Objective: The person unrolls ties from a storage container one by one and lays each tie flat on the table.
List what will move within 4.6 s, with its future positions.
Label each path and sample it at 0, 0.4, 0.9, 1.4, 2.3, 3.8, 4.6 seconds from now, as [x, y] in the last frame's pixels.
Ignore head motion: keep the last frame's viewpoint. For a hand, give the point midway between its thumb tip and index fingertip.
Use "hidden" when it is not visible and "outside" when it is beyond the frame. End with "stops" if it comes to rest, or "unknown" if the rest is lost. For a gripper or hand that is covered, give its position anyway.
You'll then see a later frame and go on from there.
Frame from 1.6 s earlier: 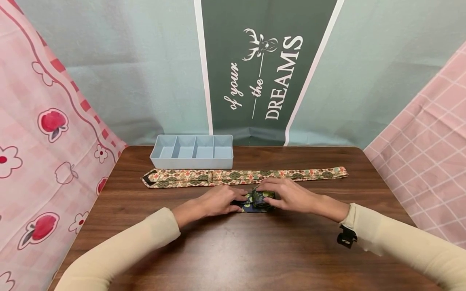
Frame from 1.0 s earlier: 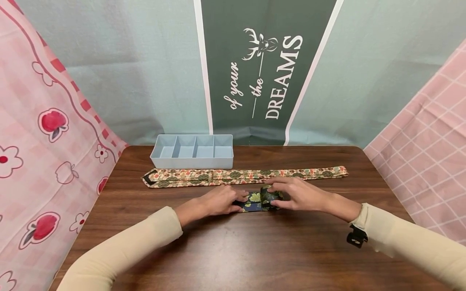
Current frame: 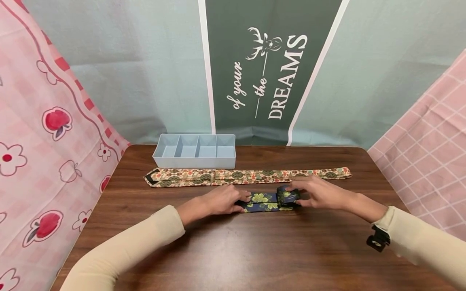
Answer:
navy tie with green floral pattern: [268, 201] [269, 201] [277, 202] [280, 202] [279, 200] [274, 200] [281, 200]
left hand: [253, 207] [256, 206] [271, 209] [276, 208] [268, 208] [256, 206] [276, 207]
right hand: [297, 198] [294, 199] [290, 198] [296, 201] [301, 197] [307, 195] [315, 199]

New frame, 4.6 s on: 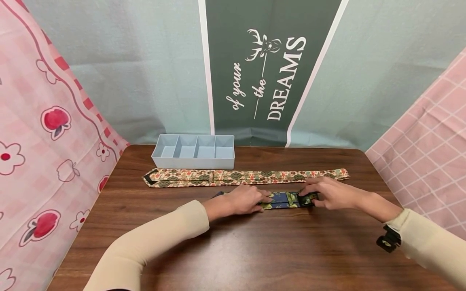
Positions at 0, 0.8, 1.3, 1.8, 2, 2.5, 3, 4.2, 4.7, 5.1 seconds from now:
navy tie with green floral pattern: [280, 200] [280, 199] [276, 198] [273, 198] [271, 197] [268, 198] [265, 198] [268, 197] [277, 197] [276, 198]
left hand: [274, 208] [271, 207] [263, 206] [260, 205] [259, 204] [255, 205] [251, 204] [268, 196] [279, 201] [276, 202]
right hand: [313, 200] [315, 197] [317, 197] [312, 196] [312, 195] [316, 198] [319, 196] [324, 197] stops

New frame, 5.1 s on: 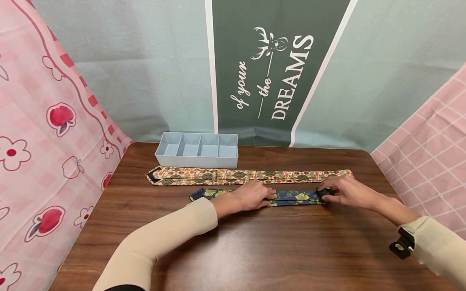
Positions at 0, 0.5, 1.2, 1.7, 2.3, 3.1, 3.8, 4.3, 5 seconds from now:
navy tie with green floral pattern: [280, 198] [273, 198] [265, 198] [264, 198] [278, 198] [283, 198] [277, 198] stops
left hand: [280, 202] [273, 203] [262, 203] [262, 203] [280, 201] [285, 204] [276, 204] stops
right hand: [327, 197] [329, 197] [335, 196] [335, 198] [332, 196] [335, 196] [333, 198] [334, 198] [341, 198]

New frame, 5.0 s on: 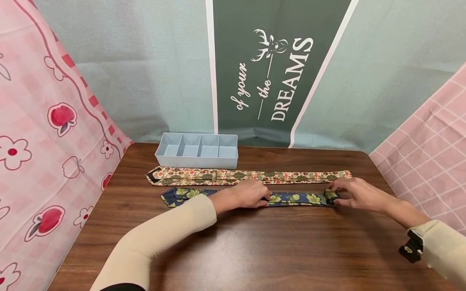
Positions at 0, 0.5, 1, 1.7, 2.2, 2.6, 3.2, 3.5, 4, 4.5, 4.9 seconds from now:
navy tie with green floral pattern: [274, 199] [285, 199] [233, 195] [237, 193] [237, 193] [235, 193] [231, 193] [289, 197] [290, 197] [236, 193] [234, 193]
left hand: [274, 205] [285, 203] [304, 201] [303, 203] [300, 203] [298, 203] [294, 201] [291, 202] [291, 204] [299, 206] [296, 205]
right hand: [340, 199] [340, 197] [339, 198] [340, 197] [345, 198] [348, 200] [350, 201] [350, 200] [353, 201] [351, 199] [355, 200]

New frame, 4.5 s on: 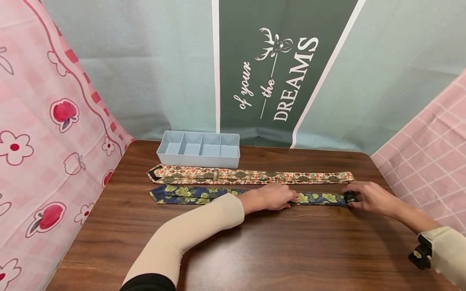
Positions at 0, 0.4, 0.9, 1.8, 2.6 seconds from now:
right hand: [353, 201] [356, 202] [358, 202] [368, 202] [371, 206]

